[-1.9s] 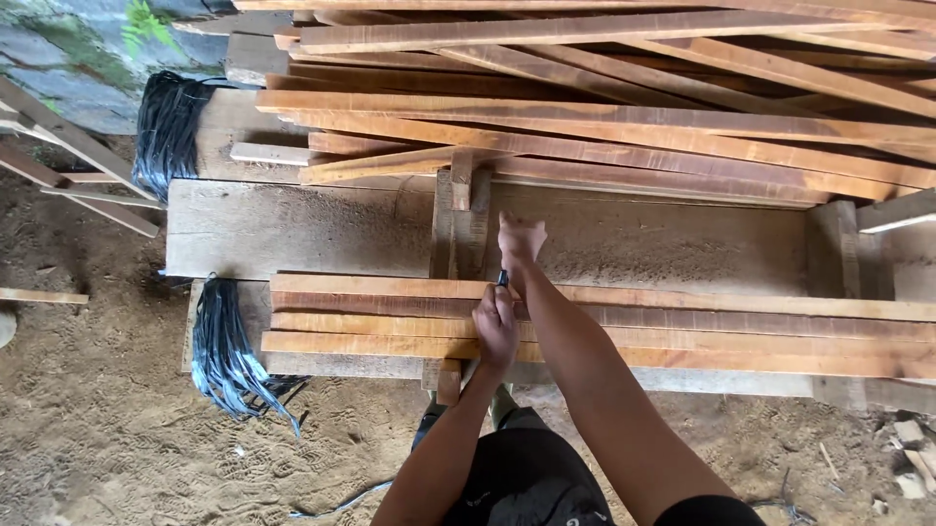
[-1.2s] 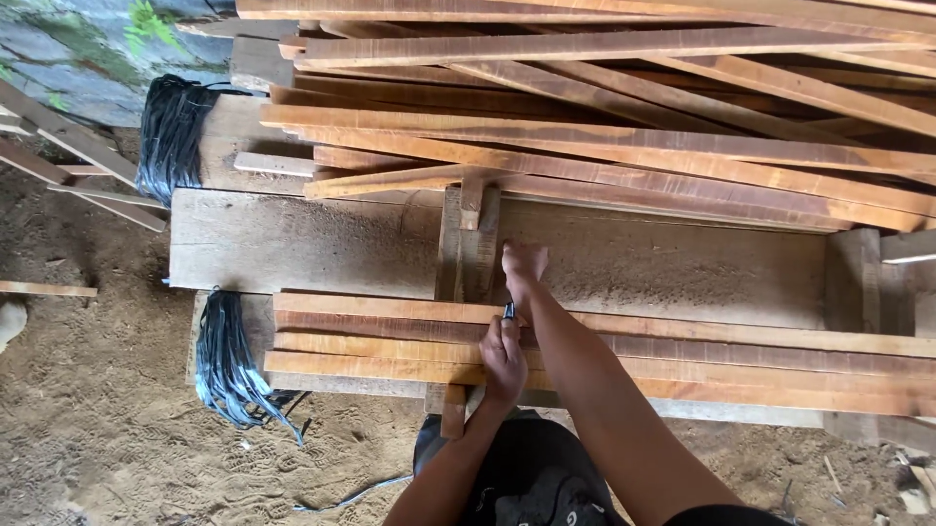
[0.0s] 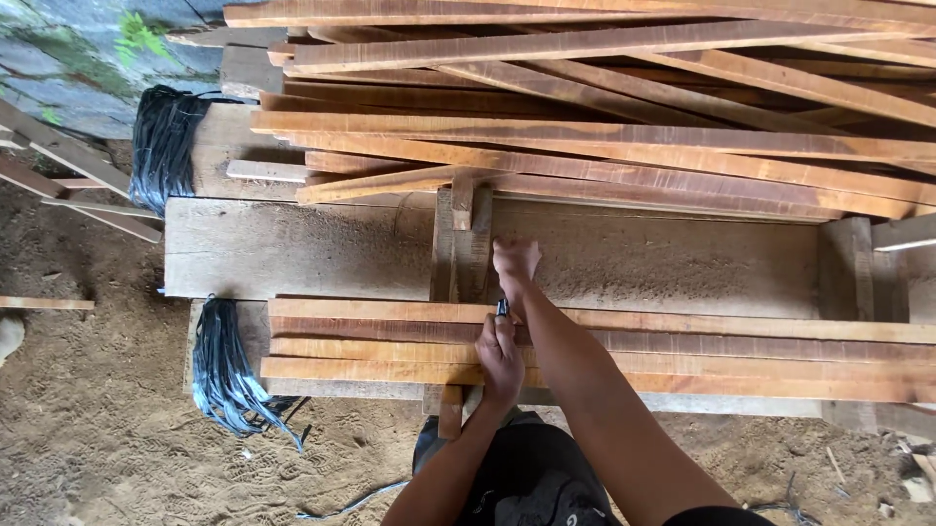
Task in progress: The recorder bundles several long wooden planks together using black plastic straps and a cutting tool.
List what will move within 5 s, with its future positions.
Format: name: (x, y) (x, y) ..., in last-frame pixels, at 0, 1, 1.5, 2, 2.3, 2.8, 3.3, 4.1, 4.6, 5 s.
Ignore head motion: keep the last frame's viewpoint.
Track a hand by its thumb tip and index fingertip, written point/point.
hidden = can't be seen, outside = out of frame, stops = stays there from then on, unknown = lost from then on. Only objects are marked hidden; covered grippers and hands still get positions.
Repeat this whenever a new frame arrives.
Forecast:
black plastic strap: (502, 308) (509, 321) (512, 338) (510, 326) stops
left hand: (497, 319)/(514, 333) (500, 299)/(494, 286) (499, 269)/(505, 288) (492, 295)/(493, 289) (503, 305)/(497, 307) (513, 288)/(512, 300) (519, 302)/(509, 292) (517, 302)/(506, 300) (515, 301)/(506, 295) (506, 318)/(493, 299)
right hand: (498, 241)/(500, 255) (536, 281)/(544, 308) (521, 340)/(516, 318) (514, 326)/(516, 315) (516, 325)/(517, 317) (527, 318)/(527, 324) (525, 290)/(516, 294) (512, 309)/(523, 295) (516, 320)/(515, 303) (521, 315)/(517, 311)

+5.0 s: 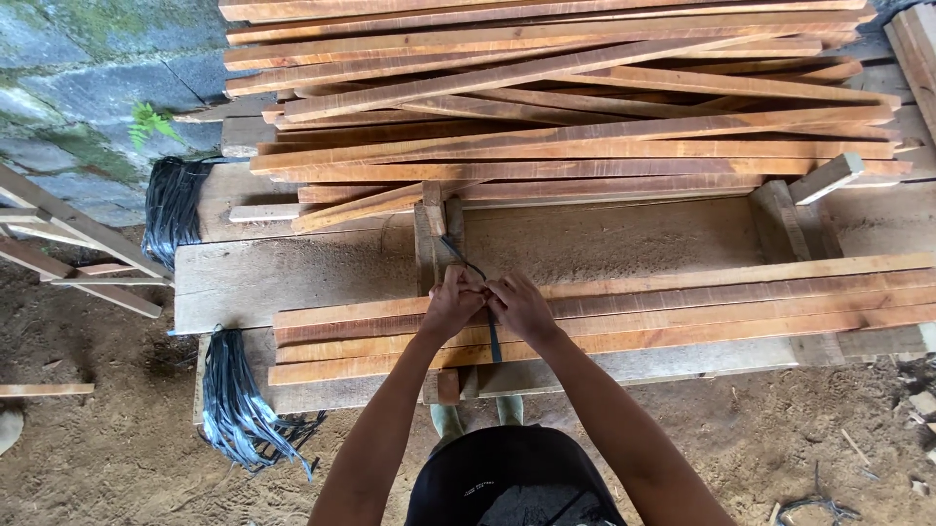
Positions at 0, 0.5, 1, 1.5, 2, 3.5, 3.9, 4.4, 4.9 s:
left hand: (482, 300)/(468, 284) (485, 295)/(467, 290) (483, 294)/(469, 288) (488, 299)/(481, 293) (480, 294)/(478, 292) (486, 290)/(482, 298) (480, 293)/(477, 302) (470, 291)/(469, 297) (472, 297)/(473, 294)
right hand: (493, 292)/(488, 288) (489, 292)/(487, 289) (490, 293)/(497, 296) (486, 292)/(491, 298) (487, 292)/(495, 291) (485, 242)/(484, 255) (479, 245)/(483, 259) (492, 243)/(497, 259) (498, 281)/(514, 302)

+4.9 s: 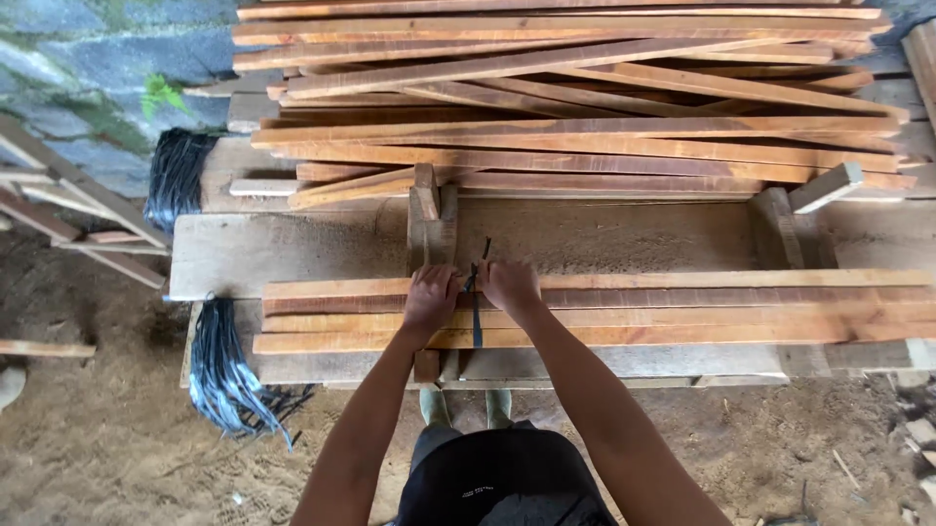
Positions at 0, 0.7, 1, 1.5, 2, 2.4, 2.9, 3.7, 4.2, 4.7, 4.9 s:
bundle of long reddish wooden planks: (646, 308) (628, 315) (616, 323) (616, 307) (626, 313) stops
black plastic strap: hidden hidden hidden hidden hidden hidden (208, 342) (181, 360) (342, 391) (529, 434) (569, 436)
left hand: (456, 279)/(458, 276) (405, 316)/(404, 284) (349, 337)/(342, 302) (314, 370)/(313, 338) (232, 335)/(227, 333) (253, 343)/(231, 338) (215, 336)/(221, 337) (189, 354)/(191, 347) (341, 403)/(341, 397) (523, 436)/(518, 405) (584, 438)/(588, 436)
right hand: (483, 265)/(498, 289) (478, 282)/(487, 280) (456, 298)/(490, 282) (401, 315)/(430, 308) (387, 319)/(412, 313) (388, 321)/(409, 320) (388, 323)/(407, 321) (391, 320)/(405, 326) (325, 389)/(323, 390) (531, 440)/(525, 461) (589, 474)/(589, 484)

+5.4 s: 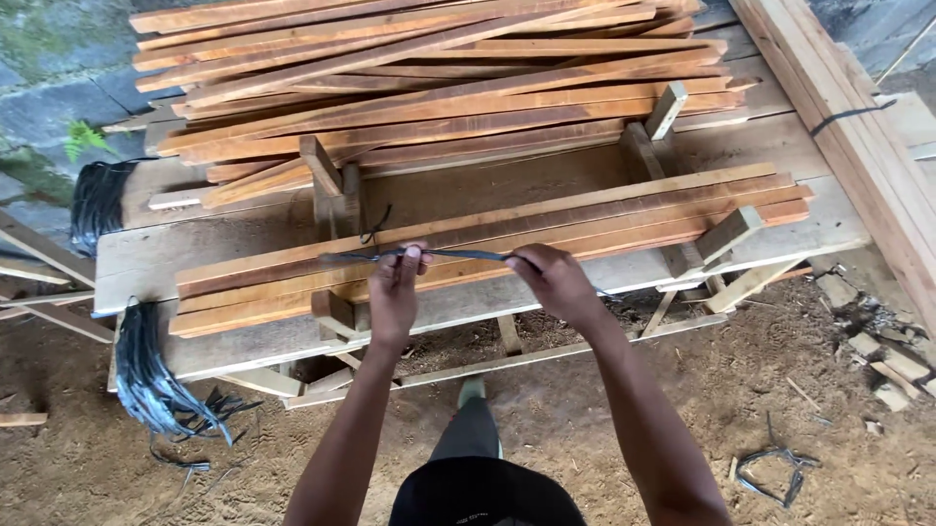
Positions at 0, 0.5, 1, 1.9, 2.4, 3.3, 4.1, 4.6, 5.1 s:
black plastic strap: (461, 254) (490, 201) (529, 163) (614, 150) (642, 157) (629, 167) (617, 187) (606, 194) (632, 265)
left hand: (414, 248)/(426, 246) (409, 198)/(418, 195) (462, 162)/(465, 160) (592, 149)/(593, 146) (585, 172)/(586, 172) (629, 219)/(625, 203) (572, 284)/(566, 276) (622, 259)/(618, 268) (636, 262)/(630, 260)
right hand: (512, 265)/(510, 265) (571, 212)/(570, 212) (612, 172)/(610, 167) (625, 150)/(618, 143) (657, 155)/(648, 153) (637, 159)/(631, 158) (630, 165)/(620, 170) (616, 192)/(606, 201) (598, 202)/(612, 211)

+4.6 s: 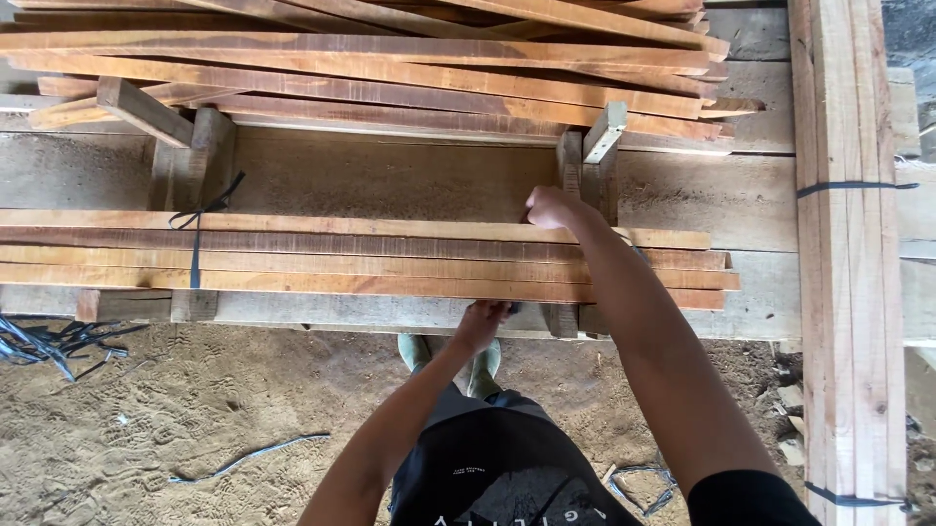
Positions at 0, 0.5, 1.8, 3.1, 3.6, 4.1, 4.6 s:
black plastic strap: (525, 218) (526, 307) (508, 312) (584, 259) (547, 249) (550, 236) (550, 236)
left hand: (510, 303)/(508, 308) (526, 309)/(522, 305) (507, 337)/(509, 339) (551, 280)/(552, 305) (546, 202)/(552, 204) (552, 226)/(556, 221) (560, 231)/(549, 226)
right hand: (541, 216)/(532, 220) (518, 221)/(534, 234) (538, 241)/(543, 233) (596, 229)/(569, 210) (576, 200)/(570, 208) (574, 206)/(574, 200) (566, 218)/(567, 206)

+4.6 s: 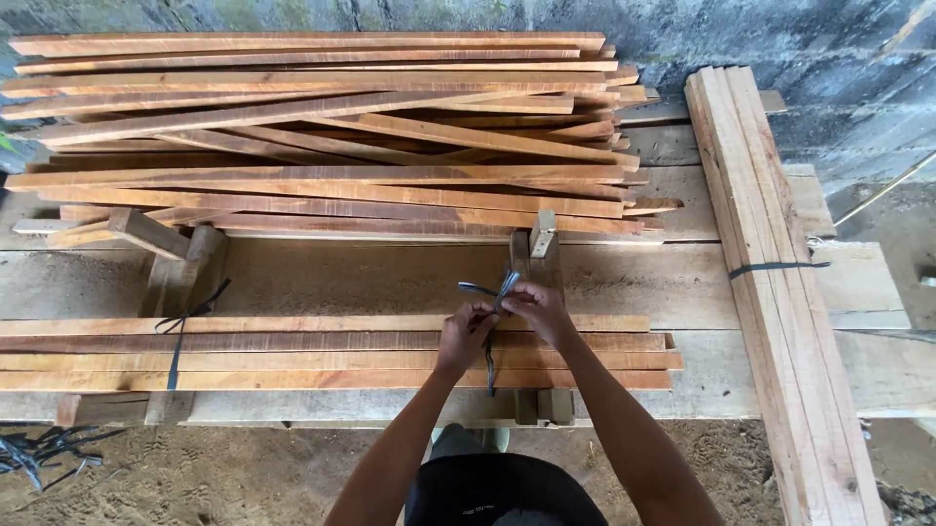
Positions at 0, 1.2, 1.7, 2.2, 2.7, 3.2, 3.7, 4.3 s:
left hand: (500, 317)/(490, 313) (494, 318)/(493, 311) (499, 328)/(490, 314) (504, 308)/(493, 330) (495, 304)/(503, 329) (495, 308)/(493, 326) (492, 305)/(498, 311) (482, 305)/(494, 307)
right hand: (504, 305)/(506, 293) (501, 314)/(503, 304) (499, 305)/(502, 296) (509, 309)/(507, 307) (506, 314)/(499, 312) (509, 306)/(500, 297) (508, 305)/(505, 295) (510, 301)/(508, 293)

